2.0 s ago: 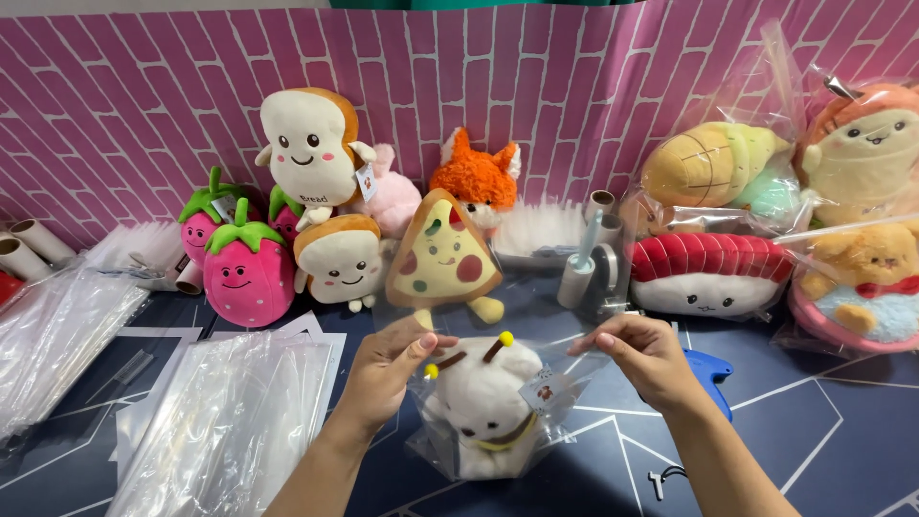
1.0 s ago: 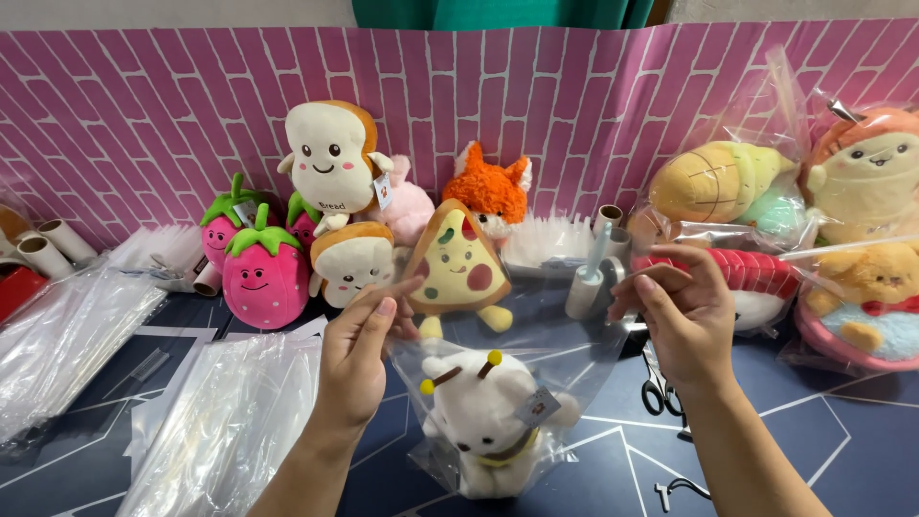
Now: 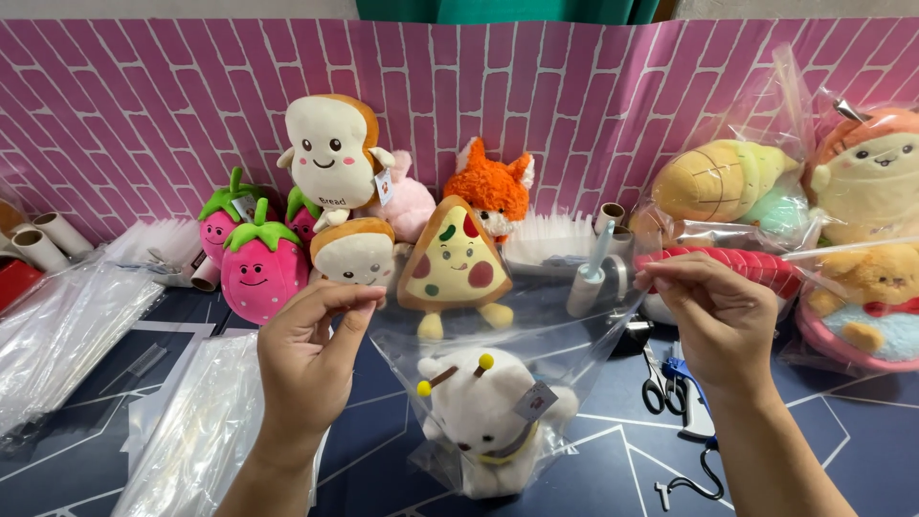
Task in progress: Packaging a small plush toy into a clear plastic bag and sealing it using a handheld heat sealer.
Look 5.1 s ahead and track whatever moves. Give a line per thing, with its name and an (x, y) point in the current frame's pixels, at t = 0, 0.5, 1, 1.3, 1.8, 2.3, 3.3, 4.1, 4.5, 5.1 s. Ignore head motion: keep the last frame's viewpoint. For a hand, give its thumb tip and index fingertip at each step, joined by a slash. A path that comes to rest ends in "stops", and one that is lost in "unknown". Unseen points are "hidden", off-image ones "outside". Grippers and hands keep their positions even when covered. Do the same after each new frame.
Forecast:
white bee plush in clear plastic bag: (495, 406) (494, 406) (494, 403) (494, 401) (495, 400) (495, 401) (506, 402) (495, 359) stops
left hand: (367, 301)/(380, 294) (381, 315)/(384, 281) (383, 309)/(385, 304) (380, 303)/(384, 295) (370, 298)/(372, 274) (376, 296)/(379, 274) (377, 298)/(395, 293) (391, 254)/(382, 241) (387, 256)/(394, 249) (377, 255)/(379, 249)
right hand: (660, 276)/(651, 269) (638, 297)/(638, 272) (649, 304)/(648, 301) (651, 296)/(651, 301) (660, 290)/(656, 297) (671, 289)/(684, 278) (683, 310)/(670, 298) (661, 252)/(649, 260) (663, 250)/(637, 255) (669, 267)/(674, 265)

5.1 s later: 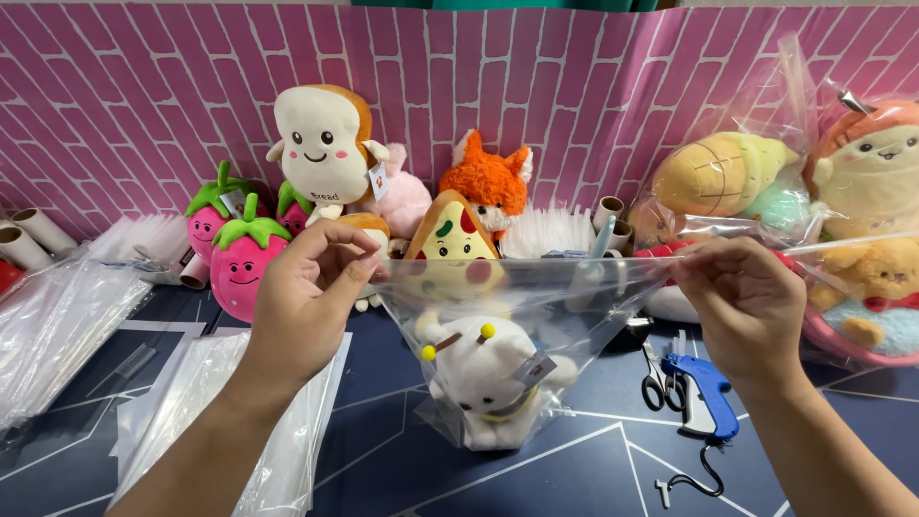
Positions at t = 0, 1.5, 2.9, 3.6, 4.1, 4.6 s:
left hand: (373, 258)/(375, 252) (384, 274)/(360, 243) (388, 272)/(365, 232) (387, 272)/(386, 209) (392, 307)/(378, 237) (395, 287)/(390, 253)
right hand: (677, 268)/(683, 266) (652, 291)/(652, 261) (685, 277)/(709, 279) (684, 275)/(689, 268) (678, 291)/(686, 282) (671, 287)/(680, 283)

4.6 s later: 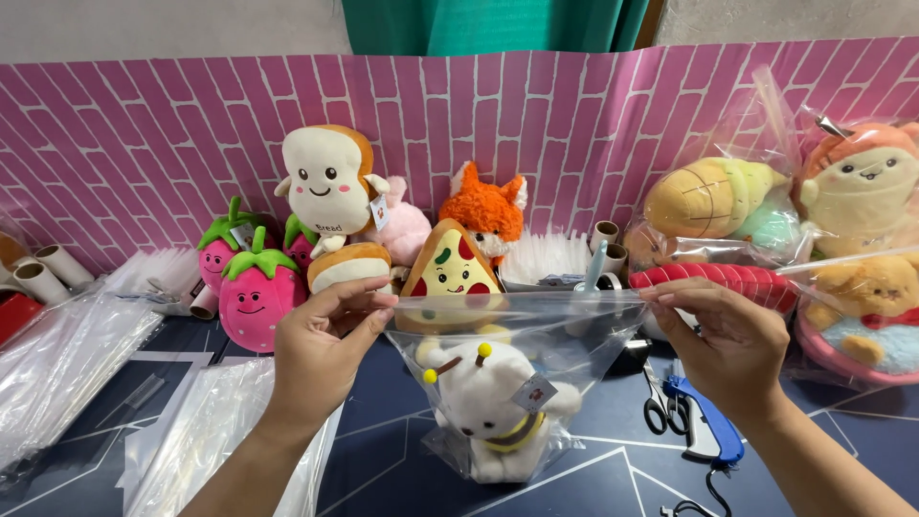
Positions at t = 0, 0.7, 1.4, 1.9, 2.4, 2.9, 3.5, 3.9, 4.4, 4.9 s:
left hand: (390, 312)/(386, 279) (391, 306)/(383, 281) (393, 307)/(381, 268) (395, 310)/(384, 265) (395, 304)/(391, 270) (395, 307)/(384, 262) (399, 323)/(392, 271) (404, 338)/(402, 275) (401, 316)/(415, 297) (416, 307)/(422, 285)
right hand: (654, 307)/(662, 303) (650, 302)/(653, 292) (646, 308)/(652, 286) (639, 307)/(637, 293) (636, 308)/(641, 283) (649, 305)/(663, 276) (649, 316)/(655, 311) (628, 328)/(639, 311) (637, 307)/(633, 304) (646, 303)/(643, 288)

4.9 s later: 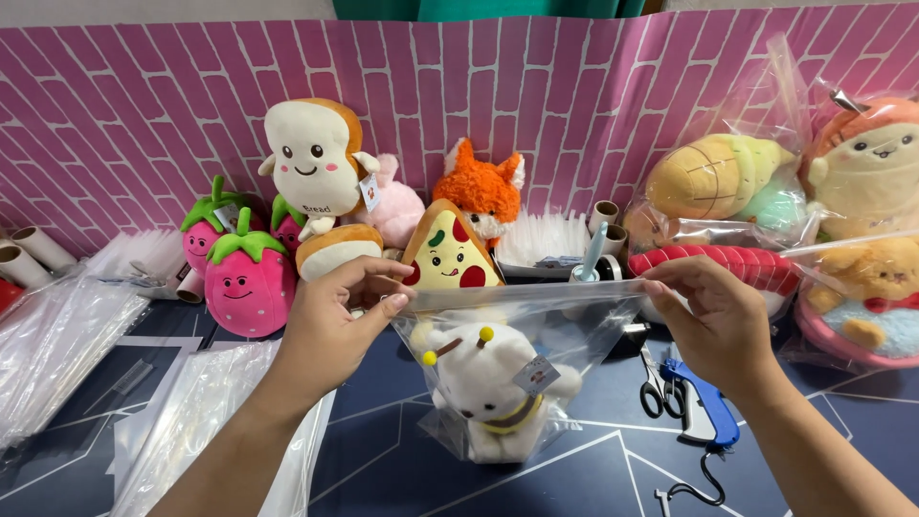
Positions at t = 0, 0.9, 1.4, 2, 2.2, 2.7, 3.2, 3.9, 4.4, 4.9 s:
left hand: (406, 297)/(412, 273) (408, 323)/(410, 264) (396, 328)/(422, 289) (400, 326)/(420, 300) (402, 320)/(418, 298) (399, 320)/(412, 278) (395, 317)/(393, 249) (412, 340)/(407, 277) (409, 344)/(417, 293) (412, 336)/(426, 319)
right hand: (648, 291)/(646, 275) (635, 309)/(610, 297) (620, 331)/(615, 305) (639, 313)/(632, 310) (636, 311)/(626, 310) (633, 304)/(621, 306) (642, 308)/(640, 294) (644, 309)/(624, 305) (621, 345)/(610, 319) (626, 336)/(623, 331)

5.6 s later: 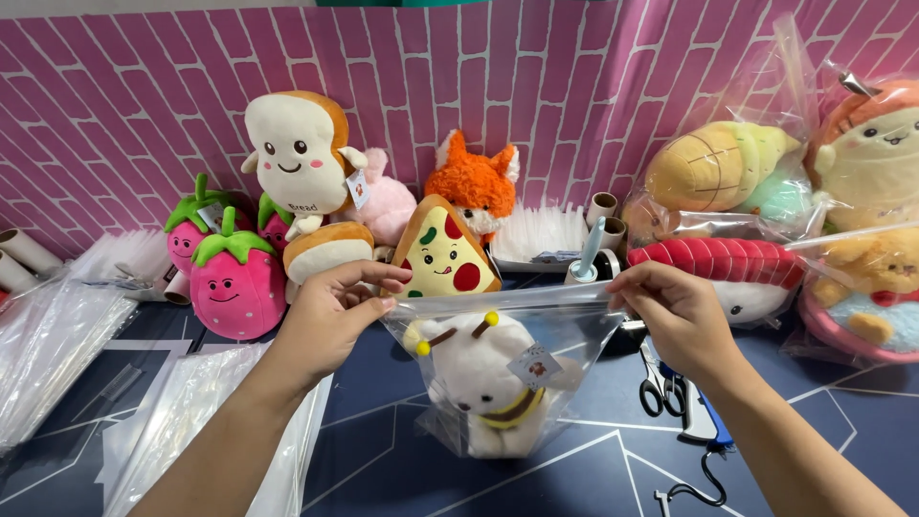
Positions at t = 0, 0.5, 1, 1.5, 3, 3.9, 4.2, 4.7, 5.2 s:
white bee plush in clear plastic bag: (497, 375) (494, 374) (492, 374) (492, 373) (495, 337) (484, 317) (480, 378) (500, 403) (502, 399)
left hand: (392, 302)/(405, 272) (395, 332)/(414, 292) (399, 337)/(424, 312) (400, 319)/(420, 306) (413, 297)/(416, 265) (402, 257)/(398, 234) (399, 407)/(400, 399) (421, 488)/(429, 505) (432, 504)/(456, 501)
right hand: (627, 289)/(607, 287) (627, 316)/(598, 312) (610, 339)/(595, 323) (610, 315)/(604, 311) (602, 279)/(600, 283) (598, 253)/(599, 251) (622, 385)/(619, 384) (648, 460)/(640, 453) (619, 463)/(616, 461)

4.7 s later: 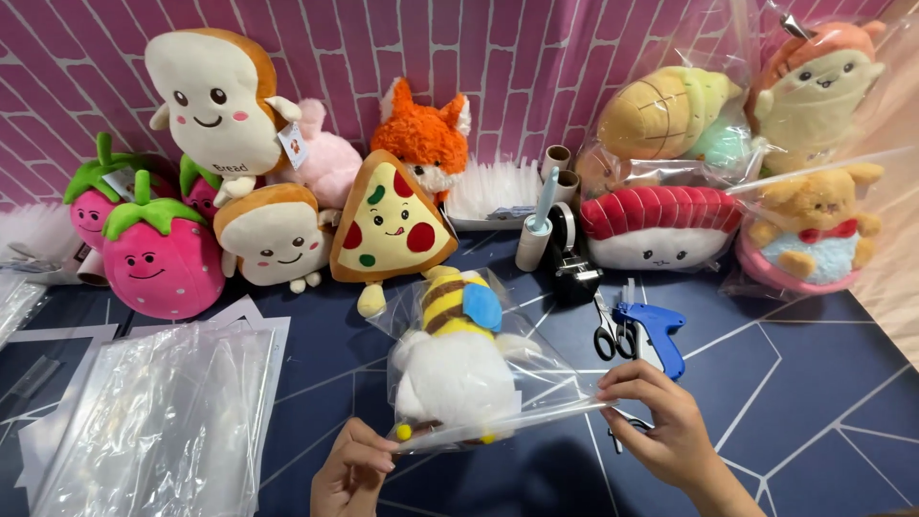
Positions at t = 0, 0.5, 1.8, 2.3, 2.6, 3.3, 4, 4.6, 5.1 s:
small piece of clear tape: hidden hidden hidden hidden hidden (591, 283) (593, 347) (560, 419) (554, 415)
left hand: (382, 458)/(391, 473) (397, 471)/(421, 465) (402, 478)/(416, 478) (400, 477)/(416, 481) (405, 478)/(415, 476) (401, 480)/(415, 481) (402, 481)/(413, 488) stops
right hand: (605, 408)/(597, 402) (578, 413)/(575, 411) (592, 256)/(591, 273) (585, 264)/(586, 279) (587, 263)/(591, 277) (591, 287)/(592, 295) (593, 342)/(596, 352) (560, 421)/(561, 431) (556, 417)/(553, 420)

